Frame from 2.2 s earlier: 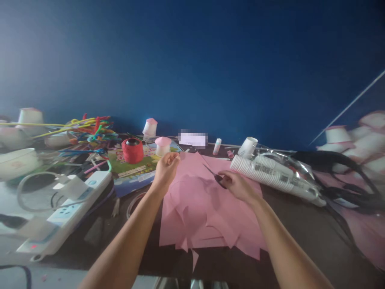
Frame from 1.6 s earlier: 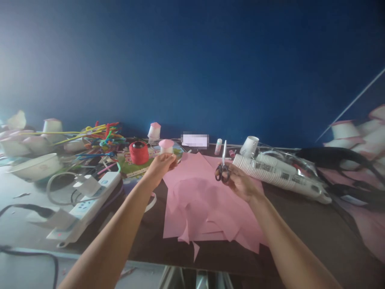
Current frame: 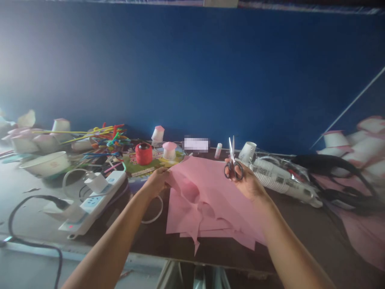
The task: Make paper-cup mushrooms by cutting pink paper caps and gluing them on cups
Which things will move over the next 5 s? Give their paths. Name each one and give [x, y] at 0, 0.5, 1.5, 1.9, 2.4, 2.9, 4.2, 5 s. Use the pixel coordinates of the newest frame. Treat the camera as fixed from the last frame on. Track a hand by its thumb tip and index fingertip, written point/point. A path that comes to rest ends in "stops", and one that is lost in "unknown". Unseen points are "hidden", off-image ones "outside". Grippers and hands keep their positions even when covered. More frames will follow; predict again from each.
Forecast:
black-handled scissors: [233, 164] [229, 163] [215, 176] [213, 176] [209, 179] [211, 179] [219, 171] [212, 175]
thin tape ring: [150, 209] [150, 209] [150, 209] [150, 209] [150, 209] [150, 209] [196, 194] [194, 188]
pink paper sheet with cut edges: [208, 193] [208, 195] [215, 197] stops
left hand: [174, 172]/[173, 175] [174, 191]/[178, 186] [191, 220]/[198, 196] [192, 214]/[197, 194] [171, 174]/[175, 171] [172, 179]/[176, 176] [198, 211]/[205, 187] [192, 198]/[198, 178]
right hand: [236, 165]/[227, 161] [230, 166]/[223, 162] [213, 178]/[212, 175] [212, 180]/[210, 176] [208, 182]/[207, 179] [210, 182]/[208, 176] [217, 174]/[217, 170] [213, 179]/[211, 176]

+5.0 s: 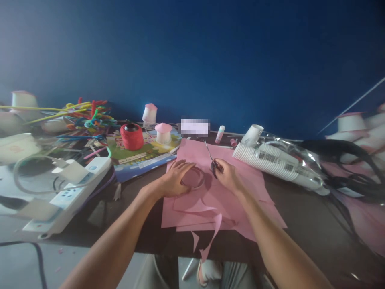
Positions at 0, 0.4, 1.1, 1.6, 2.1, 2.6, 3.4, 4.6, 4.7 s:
black-handled scissors: [212, 162] [212, 163] [213, 163] [212, 164] [212, 164] [213, 164] [214, 162] [214, 170] [214, 170]
left hand: [189, 188]/[197, 165] [193, 191]/[196, 168] [194, 194]/[198, 172] [193, 181]/[196, 164] [197, 193]/[200, 170] [196, 193]/[200, 171] stops
right hand: [214, 167]/[211, 163] [213, 168]/[211, 164] [213, 168]/[211, 163] [213, 168]/[211, 164] [213, 168]/[211, 163] [213, 168]/[211, 165] [215, 166]/[214, 159] [214, 153]/[210, 151] [202, 147]/[198, 145]

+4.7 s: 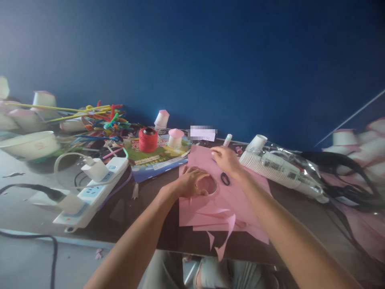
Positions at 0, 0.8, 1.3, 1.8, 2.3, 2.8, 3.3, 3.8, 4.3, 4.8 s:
white marker pen: hidden [200, 139] [224, 162] [224, 161] [226, 162] [230, 163] [225, 162] [250, 153] [238, 159] [225, 170]
left hand: [207, 196]/[211, 176] [208, 197]/[211, 176] [210, 171]/[213, 167] [215, 175]/[215, 177] [212, 172]/[210, 179] [213, 171]/[207, 185] [212, 172]/[211, 170] [199, 163]/[199, 167] [189, 160]/[193, 161] [206, 180]/[204, 168]
right hand: [214, 152]/[209, 150] [207, 132]/[205, 131] [236, 154]/[234, 155] [227, 158]/[221, 161] [222, 161]/[214, 165] [225, 164]/[217, 168] [224, 159]/[218, 164] [249, 151]/[243, 155] [231, 156]/[228, 154] [217, 174]/[215, 163]

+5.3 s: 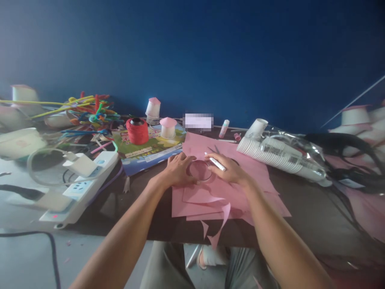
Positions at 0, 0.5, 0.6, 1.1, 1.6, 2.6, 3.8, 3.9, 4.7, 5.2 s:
white marker pen: [216, 163] [216, 162] [216, 163] [216, 162] [216, 163] [212, 164] [209, 171] [209, 171] [209, 170] [221, 152]
left hand: [199, 183]/[196, 158] [200, 183]/[197, 160] [200, 183]/[197, 160] [199, 183]/[197, 161] [199, 184]/[197, 161] [200, 185]/[197, 162] [180, 145]/[182, 146] [171, 142]/[177, 142] [200, 186]/[201, 165] [200, 181]/[200, 165]
right hand: [210, 167]/[205, 157] [212, 167]/[205, 158] [212, 167]/[205, 158] [212, 167]/[205, 158] [212, 167]/[205, 158] [205, 171]/[200, 156] [207, 183]/[199, 162] [207, 184]/[199, 163] [208, 184]/[200, 159] [215, 156]/[211, 147]

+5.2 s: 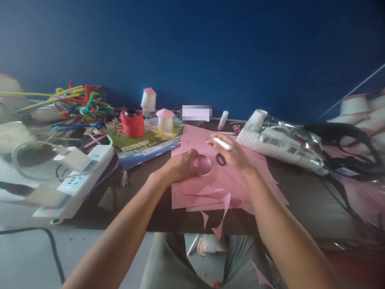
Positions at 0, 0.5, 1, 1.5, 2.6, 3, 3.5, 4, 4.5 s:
white marker pen: [221, 143] [230, 137] [220, 134] [197, 133] [192, 135] [212, 137] [236, 160] [235, 156] [236, 165]
right hand: [215, 147]/[210, 138] [223, 133]/[221, 139] [216, 130]/[217, 136] [195, 134]/[197, 138] [190, 139]/[192, 141] [208, 138]/[210, 143] [228, 160]/[230, 165] [228, 154]/[228, 158] [227, 164]/[227, 168]

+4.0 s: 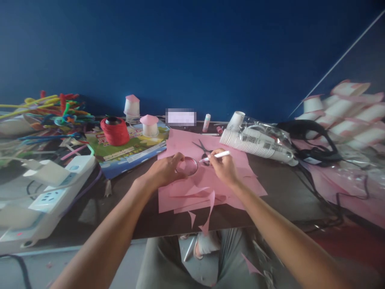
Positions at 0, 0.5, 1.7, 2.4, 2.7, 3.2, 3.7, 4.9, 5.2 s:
white marker pen: [216, 157] [217, 164] [193, 185] [180, 188] [177, 186] [189, 196] [214, 178] [224, 174] [225, 174]
left hand: [186, 176]/[183, 160] [185, 176]/[184, 161] [178, 168]/[182, 163] [175, 168]/[186, 166] [176, 169]/[185, 165] [184, 172]/[184, 168] [183, 175]/[186, 165] [187, 178]/[188, 166] [187, 178]/[189, 166]
right hand: [210, 154]/[210, 159] [209, 164]/[209, 168] [187, 188]/[185, 186] [180, 189]/[177, 189] [178, 185]/[174, 184] [188, 192]/[182, 191] [209, 178]/[205, 177] [213, 176]/[212, 171] [213, 176]/[213, 171]

